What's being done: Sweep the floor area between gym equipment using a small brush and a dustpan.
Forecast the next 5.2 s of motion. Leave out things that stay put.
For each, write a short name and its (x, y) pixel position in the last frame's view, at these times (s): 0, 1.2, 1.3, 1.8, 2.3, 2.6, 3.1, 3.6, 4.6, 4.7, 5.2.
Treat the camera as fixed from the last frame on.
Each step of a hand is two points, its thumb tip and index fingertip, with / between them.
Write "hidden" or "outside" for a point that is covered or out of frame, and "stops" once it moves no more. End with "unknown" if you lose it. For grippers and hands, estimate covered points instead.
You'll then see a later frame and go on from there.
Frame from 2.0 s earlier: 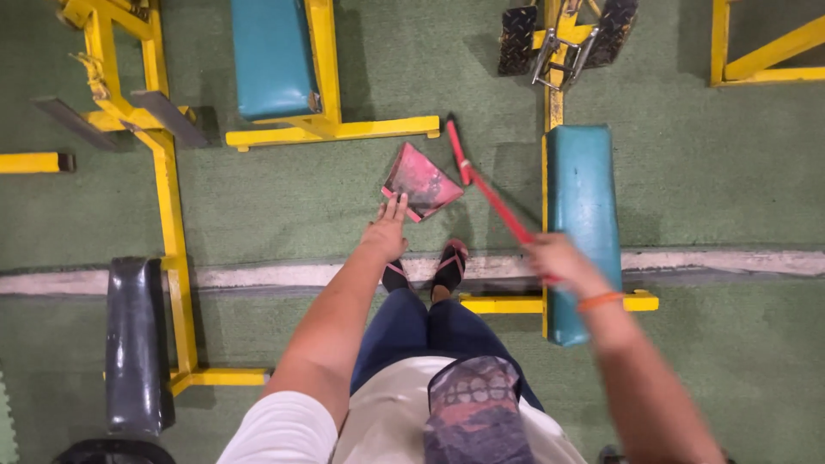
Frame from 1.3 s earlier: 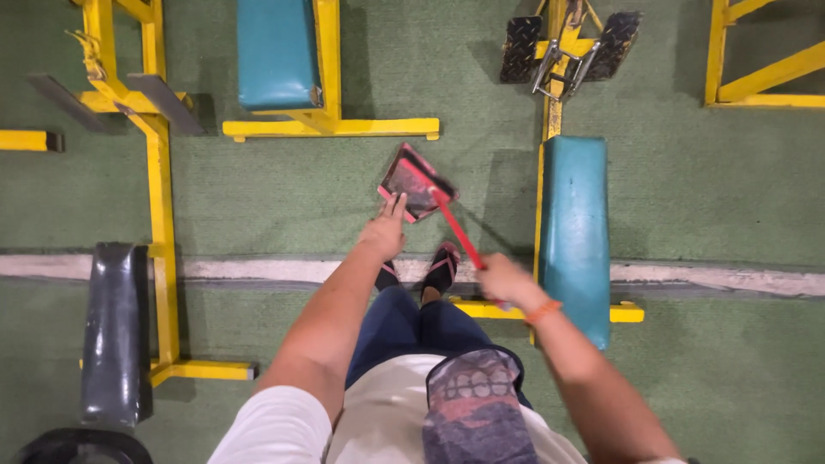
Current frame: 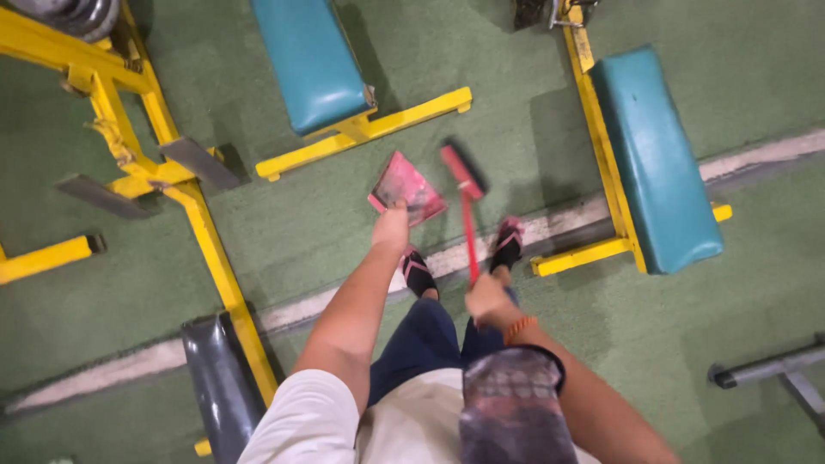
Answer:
red long-handled brush: (468, 222) (466, 259) (475, 259) (551, 227) (463, 278) (526, 279) (584, 258) (396, 292) (389, 310) (387, 319) (448, 401)
red dustpan with upright handle: (405, 191) (432, 211) (432, 210) (436, 212) (427, 224) (418, 240) (388, 261) (353, 245) (357, 258) (360, 268) (446, 328)
left hand: (401, 218)/(400, 210) (422, 239)/(426, 232) (422, 240)/(426, 233) (414, 255)/(424, 234) (410, 265)/(407, 241) (376, 273)/(375, 261) (334, 278)/(340, 260) (327, 274)/(336, 265) (354, 281)/(352, 278) (358, 282)/(359, 275) (417, 320)/(416, 313)
right hand: (475, 291)/(482, 298) (483, 314)/(482, 320) (509, 304)/(508, 311) (545, 279)/(543, 287) (502, 329)/(497, 334) (598, 334)/(589, 333) (612, 287)/(607, 291) (394, 364)/(393, 368) (407, 365)/(404, 378) (417, 384)/(413, 393) outside

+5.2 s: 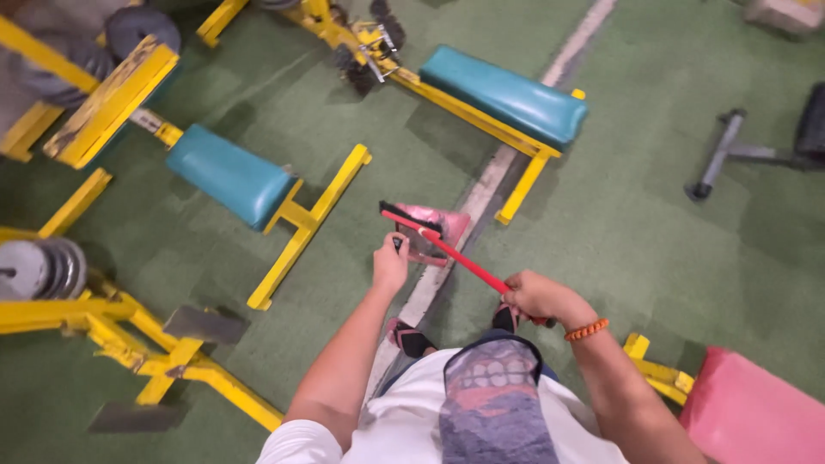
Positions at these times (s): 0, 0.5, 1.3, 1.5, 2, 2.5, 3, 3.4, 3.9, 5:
red long-handled brush: (458, 258) (556, 261) (681, 221) (692, 190) (698, 148) (721, 148) (794, 138) outside outside outside
red dustpan with upright handle: (429, 233) (513, 233) (635, 213) (653, 189) (666, 154) (673, 156) (723, 142) (767, 125) (789, 46) outside
left hand: (405, 241)/(404, 242) (495, 236)/(494, 231) (614, 193)/(609, 190) (634, 170)/(629, 170) (655, 134)/(648, 134) (664, 136)/(656, 136) (706, 127)/(698, 127) (753, 106)/(744, 104) (785, 38)/(778, 36) outside
right hand: (508, 295)/(511, 306) (609, 296)/(609, 311) (708, 243)/(715, 264) (710, 211)/(718, 232) (710, 168)/(711, 185) (734, 171)/(748, 195) (822, 159)/outside outside outside outside

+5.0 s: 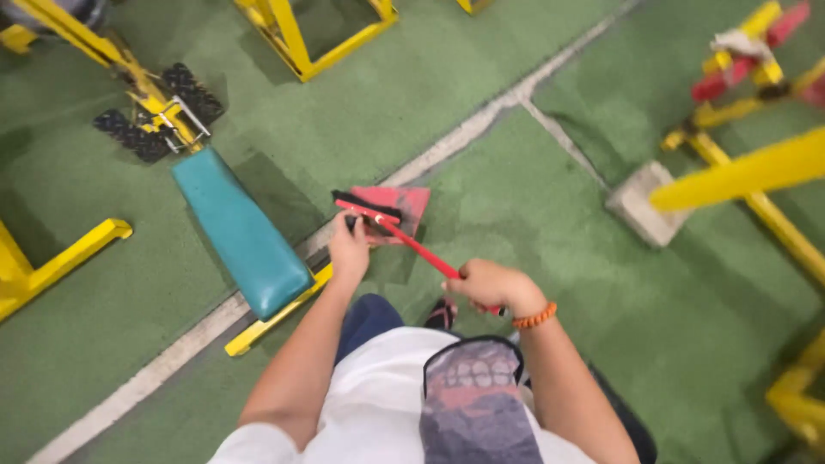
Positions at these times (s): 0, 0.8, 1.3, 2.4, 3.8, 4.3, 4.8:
red long-handled brush: (412, 245) (369, 181) (346, 159) (410, 25) (430, 22) (382, 66) (403, 79)
red dustpan with upright handle: (391, 214) (339, 160) (317, 147) (335, 89) stops
left hand: (358, 217)/(356, 212) (316, 155)/(314, 153) (295, 153)/(295, 150) (332, 110)/(332, 106) (329, 112)/(321, 115) (341, 113)/(328, 110) (340, 120)/(321, 100)
right hand: (450, 282)/(464, 295) (422, 212)/(431, 220) (402, 175)/(411, 185) (454, 34)/(457, 48) (468, 46)/(476, 55) (438, 71)/(434, 84) (432, 108)/(431, 117)

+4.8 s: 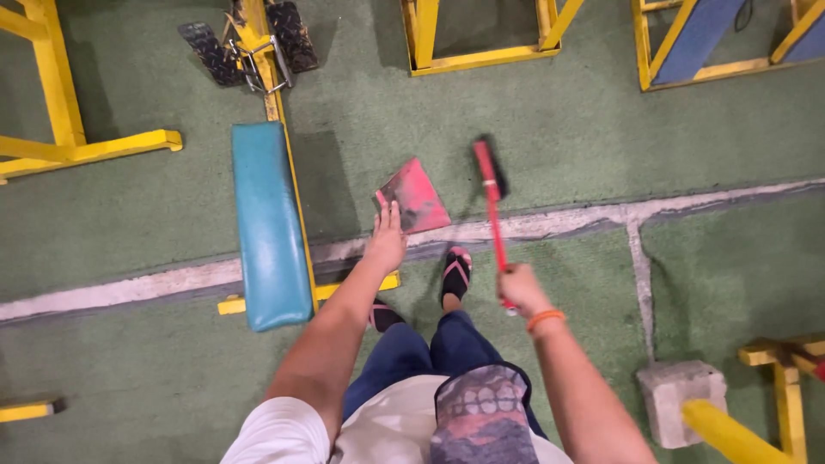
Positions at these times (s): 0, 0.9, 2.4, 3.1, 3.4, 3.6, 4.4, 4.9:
red long-handled brush: (495, 219) (459, 234) (518, 194) (482, 190) (550, 134) (517, 170) (547, 167) (612, 102)
red dustpan with upright handle: (412, 198) (414, 201) (408, 210) (422, 196) (425, 188) (429, 187) (465, 140) (459, 72)
left hand: (400, 236)/(393, 202) (408, 247)/(401, 201) (383, 258)/(378, 217) (394, 232)/(386, 211) (398, 219)/(395, 209) (395, 211)/(393, 204) (416, 159)/(416, 150) (421, 91)/(419, 84)
right hand: (503, 275)/(497, 281) (512, 298)/(503, 296) (523, 250)/(518, 260) (524, 238)/(516, 238) (540, 194)/(541, 202) (503, 225)/(510, 230) (568, 233)/(559, 232) (604, 146)/(598, 152)

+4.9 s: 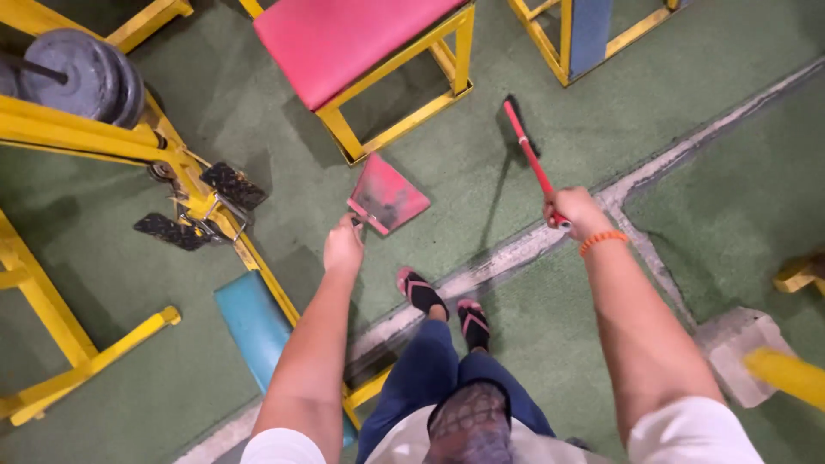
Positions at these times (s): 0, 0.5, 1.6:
red long-handled brush: (534, 162) (435, 229) (606, 75)
red dustpan with upright handle: (385, 197) (385, 204) (496, 139)
left hand: (359, 231)/(355, 223) (368, 231)/(363, 223) (463, 170)/(455, 163)
right hand: (545, 203)/(542, 210) (442, 289)/(447, 288) (633, 117)/(628, 128)

